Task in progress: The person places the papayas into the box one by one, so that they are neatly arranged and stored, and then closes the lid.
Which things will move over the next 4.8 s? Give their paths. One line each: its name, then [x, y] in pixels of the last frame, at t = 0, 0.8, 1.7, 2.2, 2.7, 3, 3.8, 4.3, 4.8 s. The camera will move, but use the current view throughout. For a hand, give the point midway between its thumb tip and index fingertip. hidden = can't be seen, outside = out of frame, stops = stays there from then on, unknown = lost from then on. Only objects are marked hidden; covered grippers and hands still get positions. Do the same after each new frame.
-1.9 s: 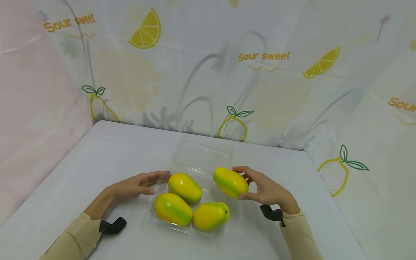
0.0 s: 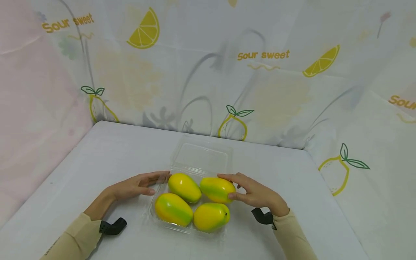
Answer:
right hand: [220, 187] [215, 186] [226, 178] [226, 182] [226, 179] [225, 180] [225, 182] [224, 187] [223, 188]

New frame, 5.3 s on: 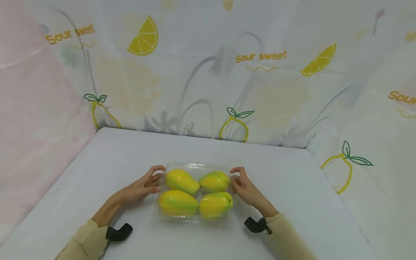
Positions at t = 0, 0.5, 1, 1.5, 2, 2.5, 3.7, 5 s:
yellow-green papaya: [214, 181] [216, 179] [216, 179] [215, 176] [216, 176] [216, 175] [214, 172] [213, 171]
clear plastic clamshell box: [196, 192] [198, 189] [198, 188] [198, 186] [198, 185] [198, 184] [197, 182] [196, 181]
right hand: [226, 177] [229, 185] [228, 185] [228, 187] [226, 191] [225, 193] [224, 190] [220, 187]

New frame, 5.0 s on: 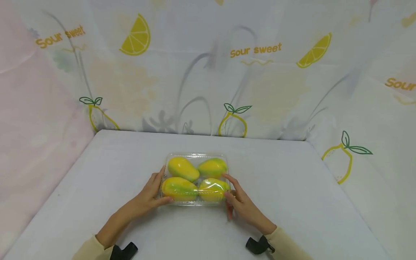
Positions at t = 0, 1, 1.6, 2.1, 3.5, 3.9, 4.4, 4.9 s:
right hand: [220, 184] [223, 189] [227, 187] [225, 193] [225, 195] [226, 201] [227, 201] [226, 194]

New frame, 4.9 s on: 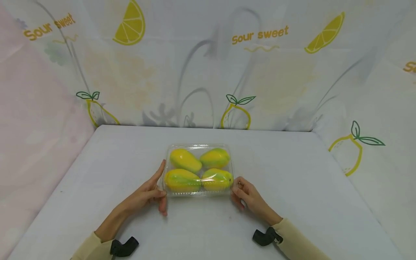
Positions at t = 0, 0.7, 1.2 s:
right hand: [229, 190] [229, 179] [229, 179]

